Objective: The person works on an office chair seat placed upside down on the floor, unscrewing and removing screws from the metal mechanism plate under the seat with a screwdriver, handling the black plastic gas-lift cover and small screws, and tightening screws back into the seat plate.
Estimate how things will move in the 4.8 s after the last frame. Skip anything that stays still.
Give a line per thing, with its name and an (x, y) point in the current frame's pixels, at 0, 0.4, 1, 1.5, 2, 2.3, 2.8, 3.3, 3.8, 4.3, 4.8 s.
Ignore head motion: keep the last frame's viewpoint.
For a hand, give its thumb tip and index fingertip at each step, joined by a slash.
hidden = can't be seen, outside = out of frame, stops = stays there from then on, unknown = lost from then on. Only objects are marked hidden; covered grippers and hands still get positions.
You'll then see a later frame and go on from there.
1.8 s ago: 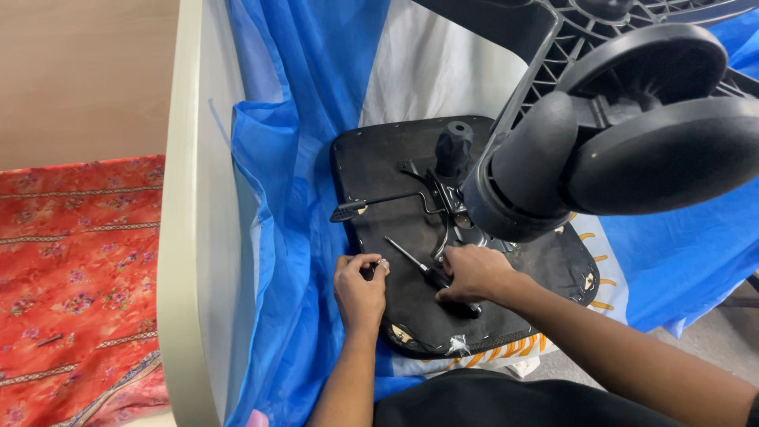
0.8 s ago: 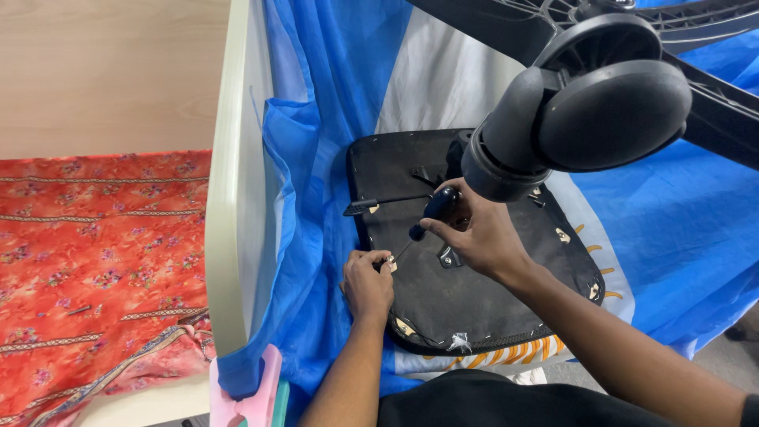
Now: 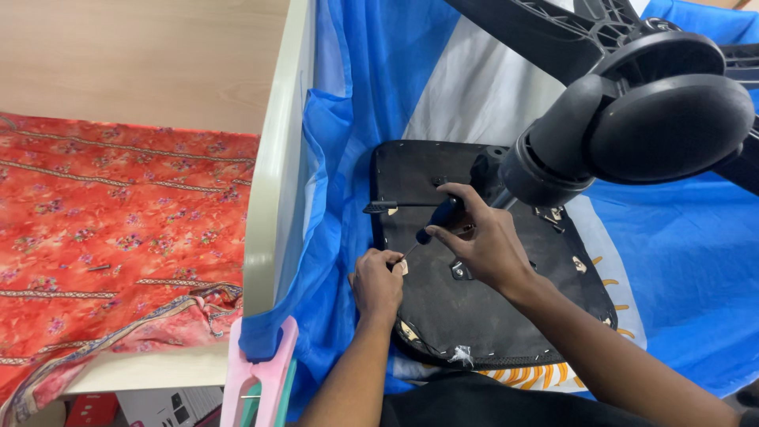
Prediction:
left hand: (404, 263)/(401, 261) (402, 266)/(402, 258) (414, 252)/(410, 227) (434, 227)/(419, 202) (436, 224)/(425, 199) (442, 234)/(427, 206) (441, 226)/(421, 203) (437, 224)/(421, 197) (437, 223)/(423, 194) (440, 219)/(422, 191) (439, 217)/(423, 190)
right hand: (431, 233)/(442, 190) (448, 213)/(437, 178) (430, 218)/(424, 190) (437, 217)/(426, 186) (446, 216)/(430, 181) (436, 223)/(429, 203) (437, 218)/(427, 196) (437, 220)/(427, 195) (438, 217)/(436, 189) (439, 215)/(433, 189) (441, 215)/(431, 200)

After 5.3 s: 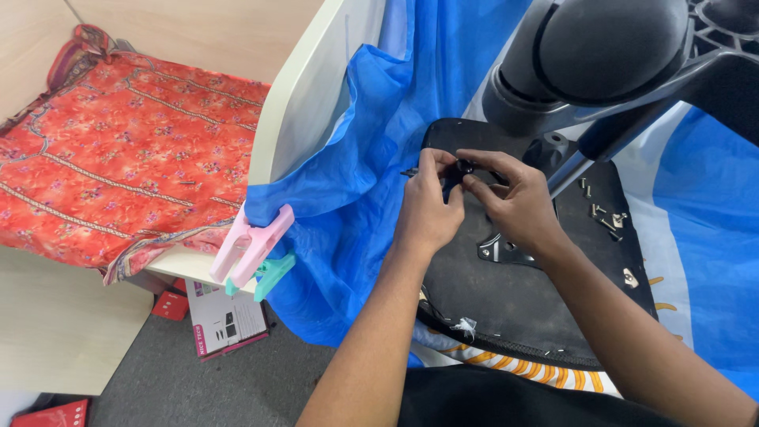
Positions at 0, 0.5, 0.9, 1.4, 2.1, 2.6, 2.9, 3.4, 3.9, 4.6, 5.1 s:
screwdriver with dark blue-black handle: (452, 180) (451, 182) (456, 185) (456, 181) (456, 187) (454, 186) (455, 179) (452, 184) (457, 186) (450, 191) (455, 197)
left hand: (460, 185)/(448, 157) (460, 191)/(449, 162) (468, 193)/(459, 160) (468, 186)/(457, 155) (469, 192)/(461, 165) (467, 191)/(463, 162) (465, 185)/(458, 153) (461, 191)/(457, 151) (471, 195)/(460, 159) (460, 199)/(459, 155) (466, 209)/(459, 162)
right hand: (465, 182)/(461, 156) (465, 178)/(465, 161) (468, 173)/(471, 167) (469, 175)/(464, 157) (461, 178)/(471, 172) (459, 178)/(473, 170) (464, 176)/(465, 161) (462, 176)/(463, 164) (465, 173)/(468, 167) (456, 181)/(464, 173) (450, 188)/(471, 179)

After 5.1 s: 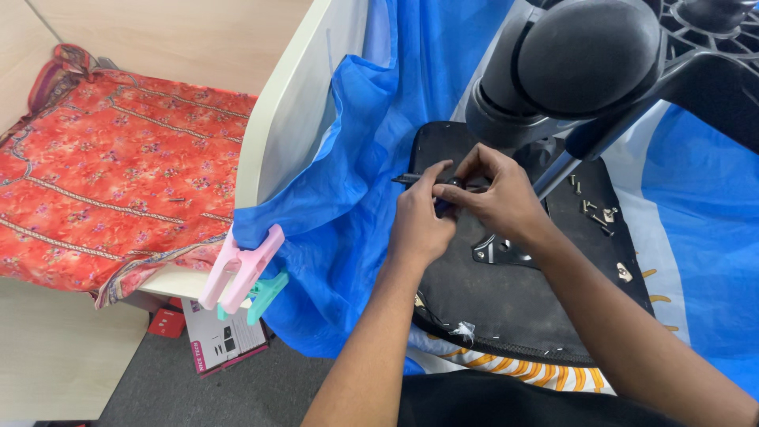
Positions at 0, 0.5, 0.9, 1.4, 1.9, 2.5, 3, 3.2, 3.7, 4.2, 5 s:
screwdriver with dark blue-black handle: (445, 200) (443, 201) (444, 193) (452, 196) (450, 194) (442, 193) (450, 190) (453, 190) (451, 190) (455, 187) (457, 190)
left hand: (457, 212)/(447, 166) (456, 204)/(439, 188) (457, 206)/(443, 172) (451, 209)/(454, 174) (458, 201)/(446, 171) (452, 197)/(450, 164) (465, 202)/(450, 172) (460, 198)/(446, 164) (463, 197)/(455, 167) (463, 198)/(451, 171) (465, 199)/(450, 172)
right hand: (440, 192)/(461, 182) (444, 187)/(459, 180) (446, 199)/(456, 180) (473, 186)/(461, 175) (456, 199)/(475, 181) (443, 186)/(460, 180) (450, 186)/(460, 175) (453, 185)/(478, 180) (450, 192)/(469, 180) (463, 189)/(459, 168) (464, 185)/(461, 166)

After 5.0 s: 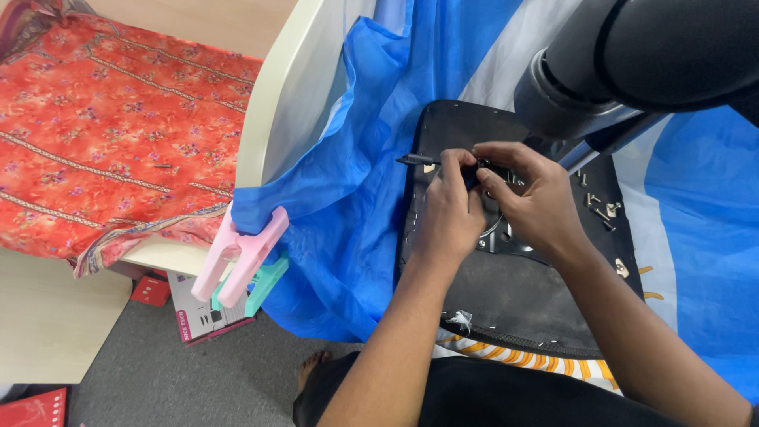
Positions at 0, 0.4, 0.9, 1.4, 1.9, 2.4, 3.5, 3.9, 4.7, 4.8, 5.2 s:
screwdriver with dark blue-black handle: (471, 178) (471, 186) (466, 184) (469, 192) (468, 183) (468, 176) (455, 172) (450, 181) (455, 186) (455, 185) (459, 178)
left hand: (476, 188)/(464, 158) (491, 198)/(470, 166) (483, 192)/(462, 154) (483, 203)/(475, 171) (476, 193)/(466, 161) (476, 193)/(457, 146) (457, 187)/(436, 124) (453, 196)/(448, 161) (458, 195)/(456, 167) (459, 197)/(456, 165) (468, 195)/(439, 126)
right hand: (480, 173)/(478, 152) (477, 175)/(486, 159) (475, 183)/(467, 163) (468, 182)/(495, 183) (473, 181)/(475, 157) (473, 178)/(481, 156) (458, 182)/(464, 147) (443, 184)/(451, 163) (448, 189)/(465, 176) (448, 187)/(463, 173) (462, 184)/(468, 160)

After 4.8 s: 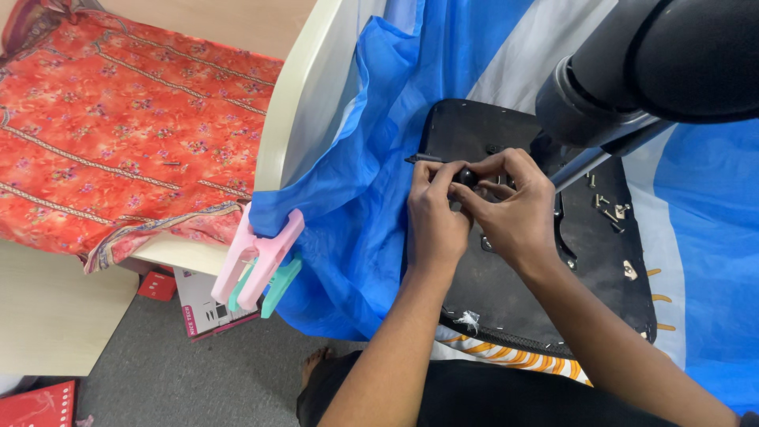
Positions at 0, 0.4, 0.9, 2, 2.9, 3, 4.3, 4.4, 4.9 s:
left hand: (466, 194)/(464, 162) (475, 192)/(447, 123) (473, 192)/(459, 155) (471, 186)/(450, 151) (475, 193)/(464, 159) (479, 194)/(461, 164) (470, 191)/(467, 159) (465, 188)/(458, 142) (472, 199)/(460, 159)
right hand: (455, 185)/(470, 170) (470, 182)/(476, 157) (472, 178)/(470, 162) (467, 181)/(462, 152) (470, 173)/(475, 162) (466, 180)/(477, 172) (463, 178)/(479, 167) (465, 169)/(473, 152) (467, 177)/(470, 157)

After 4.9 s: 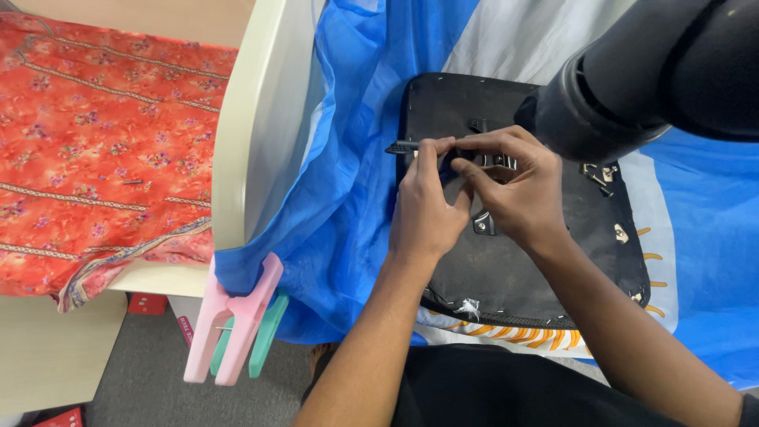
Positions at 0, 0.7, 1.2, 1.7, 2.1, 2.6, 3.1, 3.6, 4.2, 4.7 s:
left hand: (466, 188)/(448, 148) (462, 173)/(445, 132) (457, 176)/(446, 141) (450, 173)/(438, 120) (454, 187)/(446, 134) (455, 182)/(452, 141) (474, 188)/(456, 149) (463, 176)/(455, 138) (473, 177)/(461, 151) (474, 186)/(454, 147)
right hand: (458, 167)/(460, 146) (452, 166)/(455, 143) (460, 164)/(456, 135) (451, 166)/(454, 136) (456, 162)/(460, 149) (450, 168)/(462, 149) (460, 162)/(467, 151) (466, 160)/(467, 140) (460, 162)/(476, 151) (459, 160)/(464, 149)

